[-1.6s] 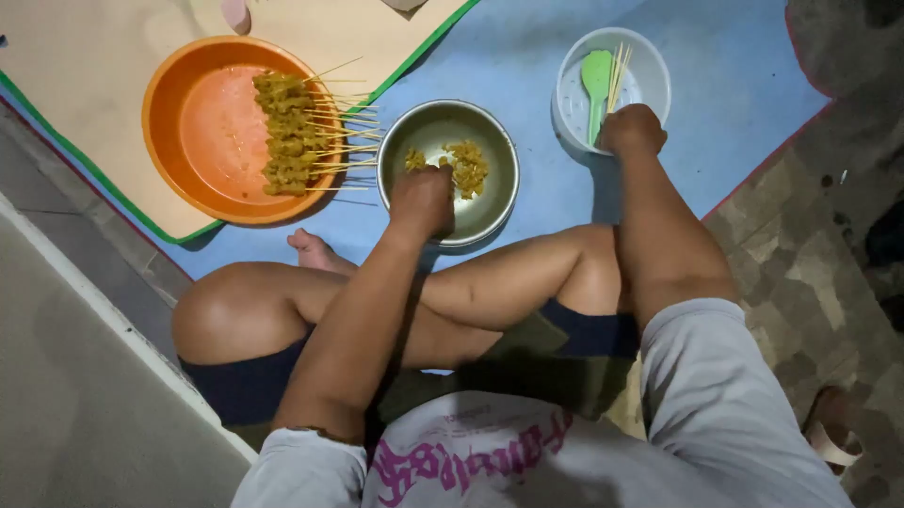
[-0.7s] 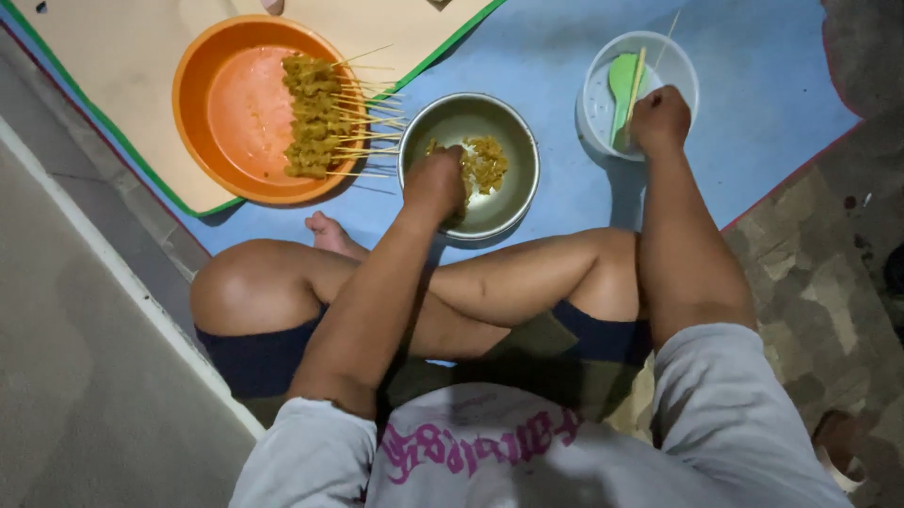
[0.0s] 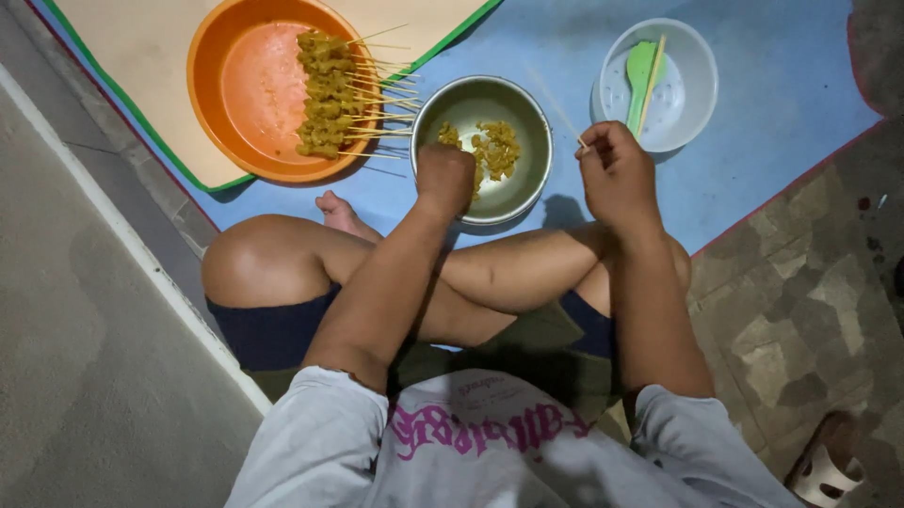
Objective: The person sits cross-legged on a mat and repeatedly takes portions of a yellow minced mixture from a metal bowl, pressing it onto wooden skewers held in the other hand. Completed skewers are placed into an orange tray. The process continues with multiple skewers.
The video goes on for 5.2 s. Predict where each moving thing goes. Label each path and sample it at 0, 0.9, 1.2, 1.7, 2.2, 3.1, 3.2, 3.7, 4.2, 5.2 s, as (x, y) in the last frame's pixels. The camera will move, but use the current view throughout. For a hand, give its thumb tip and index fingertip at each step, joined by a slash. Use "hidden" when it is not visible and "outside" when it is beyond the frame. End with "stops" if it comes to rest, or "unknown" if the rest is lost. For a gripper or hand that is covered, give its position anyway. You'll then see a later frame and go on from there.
wooden skewer: (559, 110) (536, 98) stops
right hand: (592, 148)/(584, 143) (570, 134)/(564, 130) stops

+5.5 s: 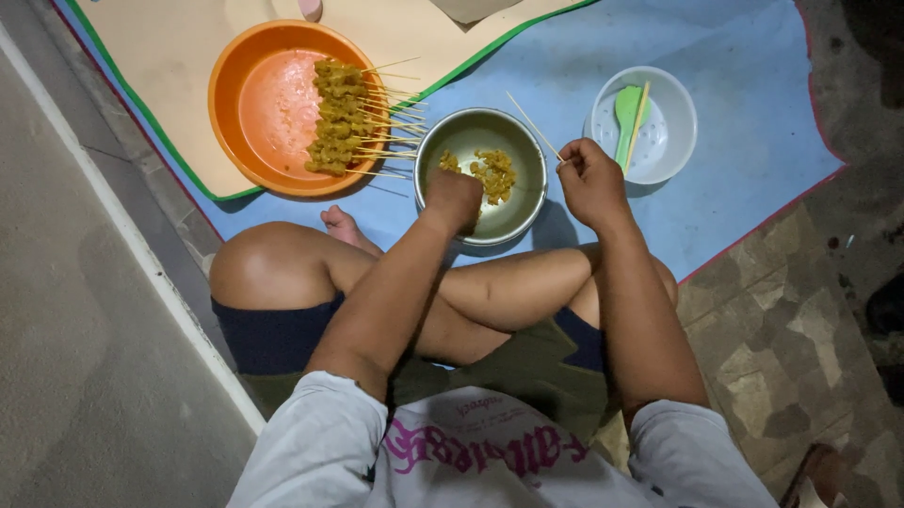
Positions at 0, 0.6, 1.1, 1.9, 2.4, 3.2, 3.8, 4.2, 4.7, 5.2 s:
wooden skewer: (538, 130) (549, 124) (545, 134) (528, 152) (519, 156) (517, 152) (514, 151) (525, 151) (536, 150) (535, 149)
yellow marinated meat piece: hidden (491, 141) (475, 134) (472, 126) (471, 123) (474, 124) (471, 126) (480, 127) (481, 123) (487, 126)
left hand: (468, 209)/(466, 205) (489, 144)/(498, 134) (474, 127)/(477, 138) (475, 132)/(469, 130) (472, 128)/(474, 128) (473, 129)/(474, 136) (475, 132)/(471, 133) (481, 120)/(476, 139) (476, 127)/(464, 120) (487, 124)/(483, 114)

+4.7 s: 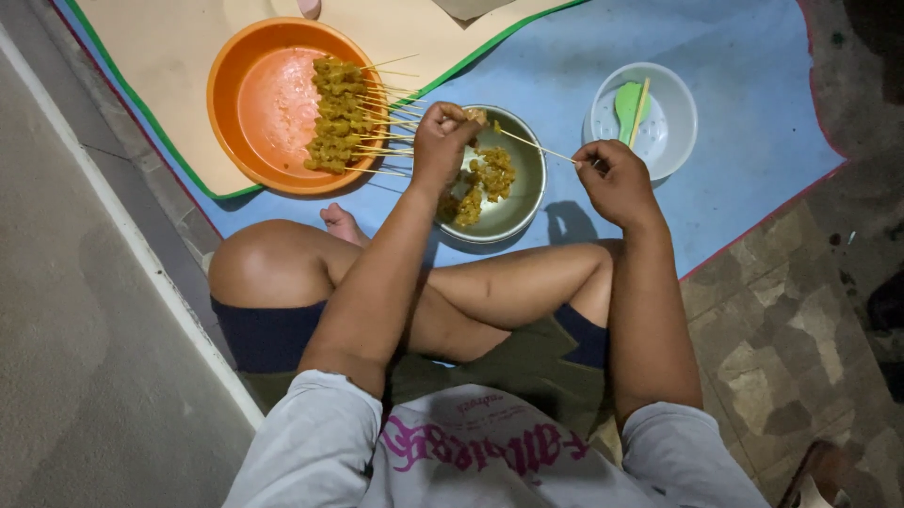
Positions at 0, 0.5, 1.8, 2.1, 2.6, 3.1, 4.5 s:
yellow marinated meat piece: (482, 119) (488, 121) (492, 131) (492, 133) (492, 131) (496, 136) (499, 138)
left hand: (477, 122)/(465, 116) (488, 120)/(484, 110) (494, 133)/(491, 127) (497, 135)/(492, 128) (498, 131)/(490, 126) (501, 139)/(494, 132) (505, 141)/(498, 144)

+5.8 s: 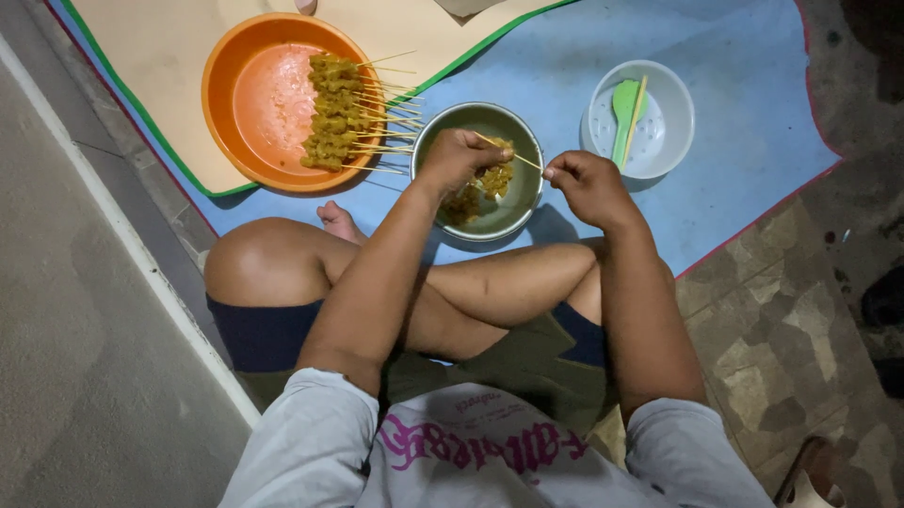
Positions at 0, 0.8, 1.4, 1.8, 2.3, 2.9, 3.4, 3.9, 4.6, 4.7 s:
wooden skewer: (513, 155) (513, 148) (513, 151) (513, 148) (523, 144) (527, 145) (519, 142) (514, 141) (503, 138) (504, 139)
yellow marinated meat piece: (501, 147) (501, 143) (502, 144) (502, 139) (494, 130) (491, 122) (488, 121) (489, 122) (496, 134) (497, 134)
left hand: (513, 156)/(499, 160) (502, 150)/(497, 153) (512, 153)/(508, 151) (508, 148)/(496, 152) (502, 139)/(492, 146) (508, 136)/(490, 121) (494, 121)/(490, 123) (497, 122)/(495, 125) (510, 137)/(503, 139) (512, 137)/(505, 141)
right hand: (550, 168)/(546, 171) (545, 166)/(543, 163) (547, 165)/(545, 163) (548, 161)/(545, 162) (561, 163)/(558, 160) (564, 163)/(560, 161) (556, 160)/(553, 160) (548, 160)/(546, 159) (535, 156)/(532, 159) (534, 155)/(532, 160)

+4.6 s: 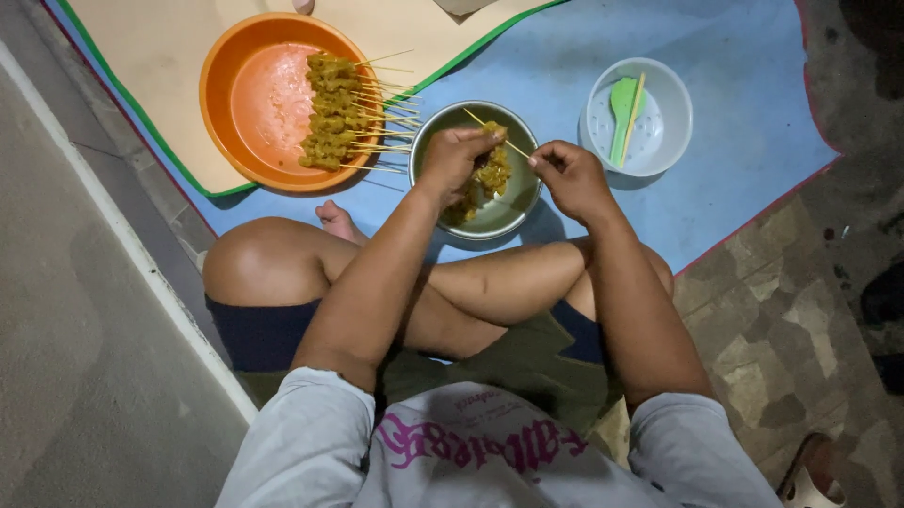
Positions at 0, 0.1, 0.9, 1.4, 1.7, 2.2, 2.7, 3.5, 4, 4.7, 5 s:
wooden skewer: (501, 137) (502, 137) (500, 139) (499, 141) (509, 135) (530, 132) (519, 138) (522, 136) (521, 137) (527, 132) (530, 132)
yellow marinated meat piece: (494, 133) (495, 133) (497, 137) (497, 140) (505, 135) (529, 131) (519, 136) (520, 136) (520, 136) (525, 131) (527, 131)
left hand: (508, 136)/(501, 138) (510, 136)/(503, 140) (507, 141)/(498, 150) (511, 144)/(505, 151) (496, 133)/(501, 139) (471, 188)/(469, 179) (470, 208)/(467, 201) (472, 200)/(467, 202) (476, 208)/(471, 206) (488, 184)/(487, 181) (485, 180)/(485, 161)
right hand: (533, 154)/(530, 157) (532, 154)/(530, 158) (531, 160)/(527, 164) (530, 158)/(526, 163) (541, 154)/(537, 160) (563, 151)/(558, 156) (558, 156)/(552, 158) (555, 152)/(550, 158) (556, 155)/(550, 160) (560, 152)/(556, 157) (563, 149)/(557, 155)

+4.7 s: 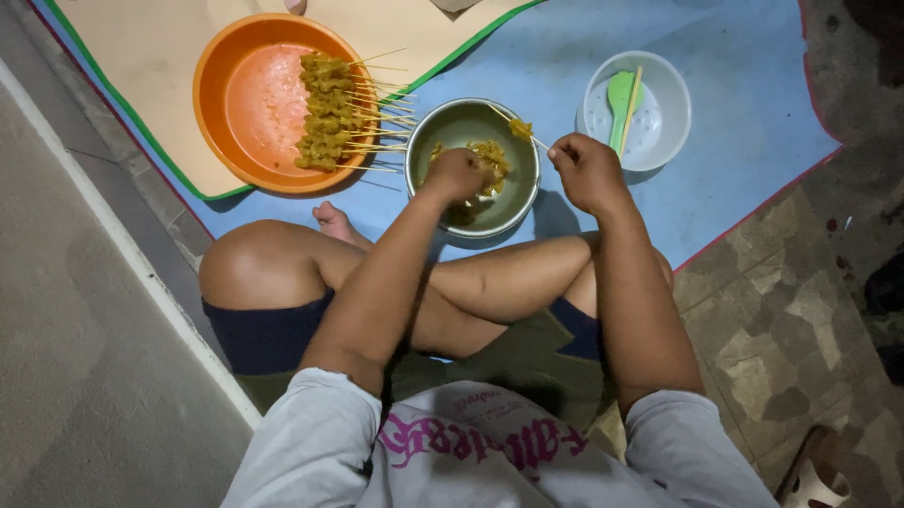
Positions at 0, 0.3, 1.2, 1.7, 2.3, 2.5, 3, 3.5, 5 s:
yellow marinated meat piece: hidden hidden (467, 144) (464, 138) (471, 125) (475, 124) (480, 129) stops
left hand: (485, 182)/(484, 180) (482, 178)/(481, 160) (479, 153)/(474, 149) (479, 147)/(479, 141) (468, 127)/(474, 120) (466, 129)/(475, 113) (473, 135)/(482, 114) (483, 134)/(486, 123) (483, 134)/(487, 135)
right hand: (556, 149)/(552, 154) (559, 146)/(553, 152) (566, 146)/(560, 152) (564, 149)/(559, 155) (570, 148)/(564, 147) stops

